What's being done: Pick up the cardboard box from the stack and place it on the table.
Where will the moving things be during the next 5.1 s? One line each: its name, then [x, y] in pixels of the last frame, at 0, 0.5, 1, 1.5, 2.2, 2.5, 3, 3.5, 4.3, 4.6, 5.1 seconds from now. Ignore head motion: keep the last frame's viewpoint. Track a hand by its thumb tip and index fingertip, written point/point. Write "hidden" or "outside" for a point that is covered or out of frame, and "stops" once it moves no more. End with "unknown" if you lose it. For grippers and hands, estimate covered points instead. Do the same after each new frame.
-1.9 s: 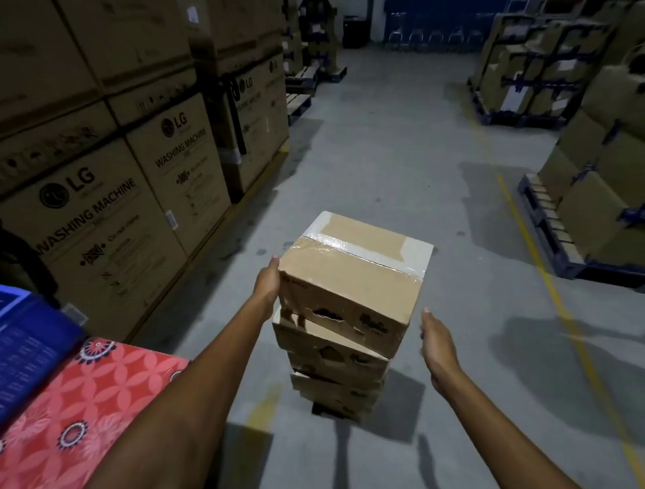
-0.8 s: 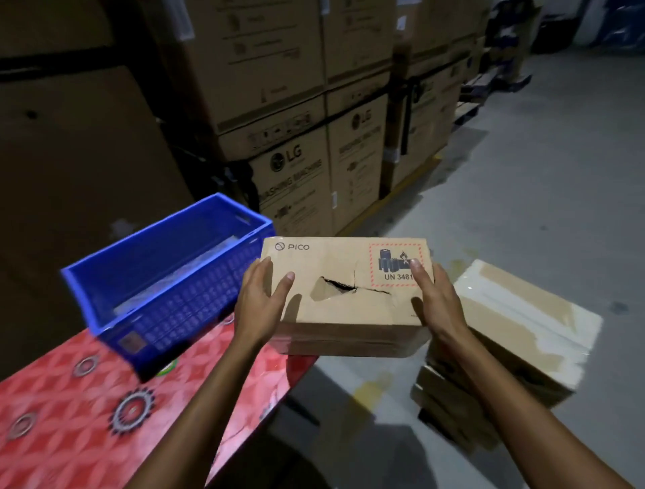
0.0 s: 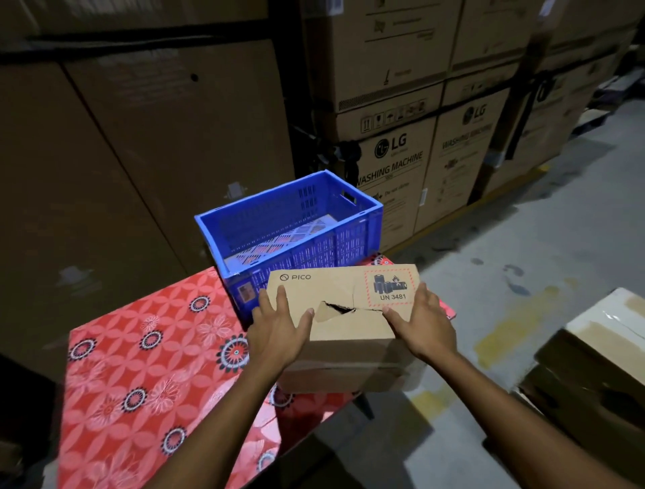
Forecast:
torn PICO cardboard box: [348, 325] [347, 320] [347, 319] [345, 323] [353, 319] [351, 322] [358, 308] [354, 337] [355, 338] [353, 336] [357, 332]
left hand: [308, 308]/[279, 284] [347, 300]/[305, 264] [344, 301]/[305, 264] [306, 285]/[290, 281] [310, 277]/[270, 265] [303, 280]/[265, 274] [300, 276]/[278, 281] [315, 347]/[277, 328] [326, 350]/[274, 314] [322, 332]/[275, 305] [339, 289]/[293, 272]
right hand: [384, 305]/[421, 282] [347, 301]/[402, 267] [349, 301]/[397, 266] [370, 293]/[396, 270] [371, 291]/[399, 266] [385, 281]/[408, 259] [410, 266]/[439, 246] [401, 349]/[434, 343] [378, 353]/[439, 329] [383, 329]/[438, 321] [370, 289]/[421, 279]

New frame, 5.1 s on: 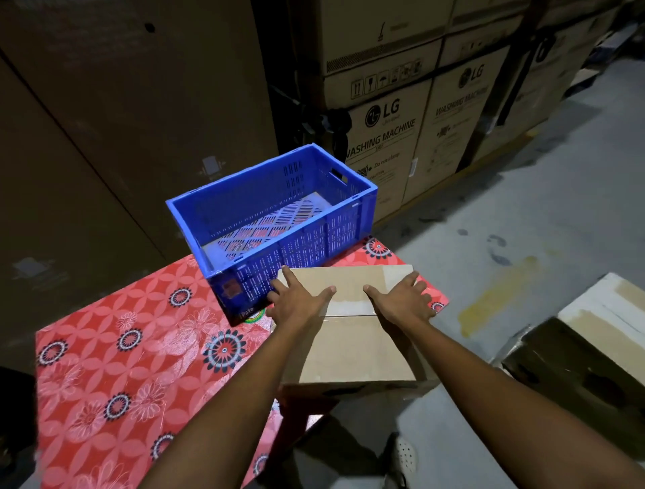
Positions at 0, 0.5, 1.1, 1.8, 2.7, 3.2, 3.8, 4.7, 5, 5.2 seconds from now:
torn PICO cardboard box: [353, 330] [354, 326] [365, 329] [354, 321] [355, 318] [357, 314] [359, 313] [362, 358] [358, 346] [359, 343]
left hand: [333, 287]/[283, 268] [334, 287]/[288, 263] [313, 256]/[296, 264] [309, 313]/[278, 312] [337, 302]/[282, 262] [329, 258]/[285, 233] [336, 261]/[289, 243] [292, 295]/[281, 299] [287, 317]/[279, 330] [303, 332]/[284, 324]
right hand: [366, 286]/[419, 273] [366, 286]/[420, 271] [411, 254]/[445, 250] [399, 316]/[443, 296] [371, 302]/[425, 276] [382, 261]/[430, 248] [378, 265]/[417, 251] [445, 300]/[451, 300] [445, 319]/[440, 336] [426, 335]/[426, 350]

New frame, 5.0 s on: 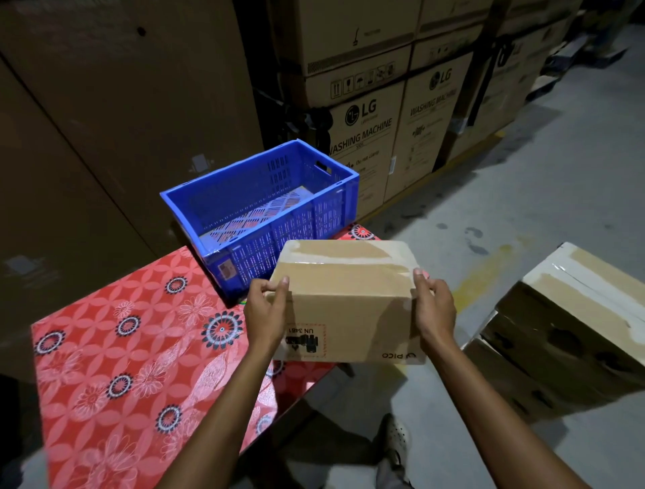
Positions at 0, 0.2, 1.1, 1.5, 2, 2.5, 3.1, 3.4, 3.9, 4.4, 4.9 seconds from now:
torn PICO cardboard box: [348, 300] [349, 302] [349, 299] [353, 298] [351, 296] [357, 275] [358, 268] [357, 282] [358, 293] [353, 282] [355, 264]
left hand: [283, 279]/[276, 292] [298, 294]/[280, 291] [343, 306]/[296, 276] [336, 306]/[299, 281] [329, 275]/[298, 255] [340, 241]/[297, 231] [335, 232]/[296, 229] [327, 241]/[289, 236] [302, 237]/[278, 239] [301, 268]/[276, 273] [304, 263]/[289, 272]
right hand: [422, 272]/[418, 289] [407, 290]/[408, 306] [360, 306]/[400, 280] [369, 311]/[410, 289] [372, 279]/[408, 263] [362, 241]/[401, 229] [366, 235]/[400, 226] [379, 236]/[411, 234] [410, 228]/[439, 225] [407, 274]/[436, 277] [411, 239]/[431, 239]

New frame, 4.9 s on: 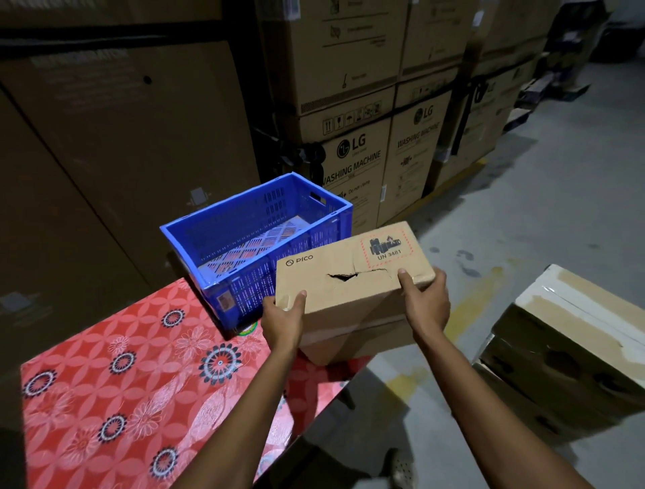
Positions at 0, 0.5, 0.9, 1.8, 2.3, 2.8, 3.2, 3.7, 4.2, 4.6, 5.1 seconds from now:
torn PICO cardboard box: [353, 292] [347, 292] [353, 299] [354, 300] [354, 300] [355, 298] [362, 301] [365, 298] [358, 303] [363, 306] [363, 300]
left hand: [303, 293]/[288, 303] [292, 284]/[284, 279] [324, 269]/[315, 263] [336, 289]/[337, 274] [336, 241]/[327, 242] [337, 244]/[336, 247] [341, 231]/[339, 246] [312, 227]/[337, 249] [321, 294]/[326, 292] [316, 280]/[333, 283] [316, 238]/[336, 251]
right hand: [405, 267]/[424, 266] [355, 280]/[356, 260] [376, 266]/[380, 249] [367, 281]/[369, 266] [361, 237]/[363, 243] [360, 238]/[380, 244] [375, 234]/[384, 249] [405, 235]/[402, 243] [406, 286]/[393, 293] [413, 287]/[390, 289] [404, 240]/[377, 256]

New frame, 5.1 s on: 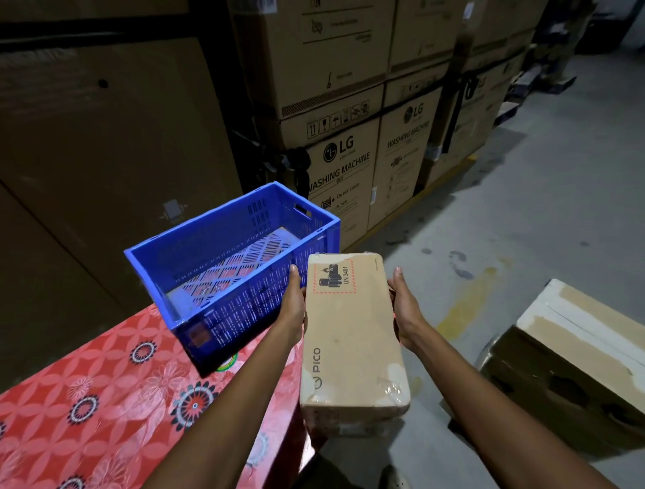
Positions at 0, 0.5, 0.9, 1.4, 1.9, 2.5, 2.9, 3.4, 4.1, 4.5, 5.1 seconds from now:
torn PICO cardboard box: [352, 341] [355, 332] [356, 324] [345, 343] [345, 350] [350, 343] [349, 340] [349, 332] [394, 358] [385, 360] [364, 379]
left hand: [297, 269]/[321, 284] [307, 248]/[329, 261] [293, 224]/[324, 242] [283, 313]/[316, 309] [329, 326]/[318, 307] [330, 332]/[318, 305] [331, 259]/[318, 258] [330, 274]/[317, 263] [355, 284]/[351, 282] [322, 301]/[331, 304] [320, 316]/[325, 312]
right hand: [397, 270]/[366, 288] [391, 249]/[362, 265] [410, 229]/[377, 241] [406, 307]/[377, 308] [369, 319]/[366, 302] [369, 322]/[364, 304] [354, 261]/[362, 256] [352, 269]/[356, 270] [426, 285]/[405, 299] [452, 320]/[433, 315] [415, 322]/[415, 336]

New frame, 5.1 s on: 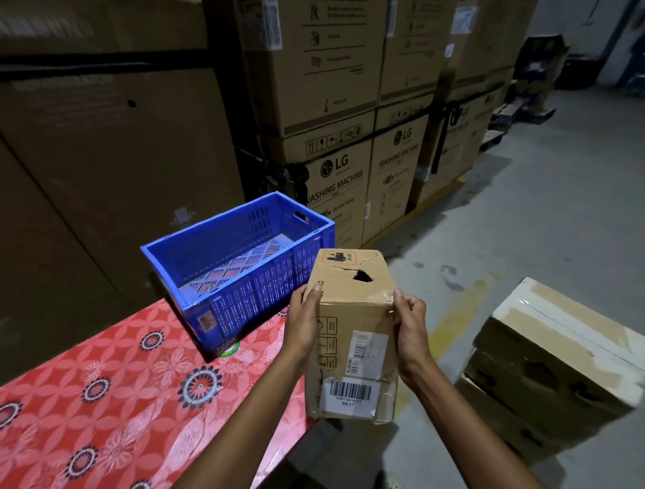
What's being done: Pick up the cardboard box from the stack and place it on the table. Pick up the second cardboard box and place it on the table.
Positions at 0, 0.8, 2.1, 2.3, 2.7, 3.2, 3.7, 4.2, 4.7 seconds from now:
torn PICO cardboard box: [352, 333] [335, 269] [193, 187] [192, 217] [192, 241] [196, 232] [205, 230] [205, 230] hidden
left hand: [316, 286]/[320, 287] [300, 238]/[302, 243] [169, 226]/[157, 193] [176, 248]/[157, 227] [180, 287]/[185, 277] [191, 254]/[171, 236] [225, 217]/[200, 190] [343, 188]/[328, 162] [482, 262]/[475, 245]
right hand: [393, 289]/[395, 303] [366, 257]/[370, 256] [237, 206]/[226, 167] [233, 231]/[223, 202] [226, 262]/[234, 252] [216, 251]/[211, 216] [237, 237]/[232, 195] [347, 196]/[361, 173] [535, 283]/[564, 272]

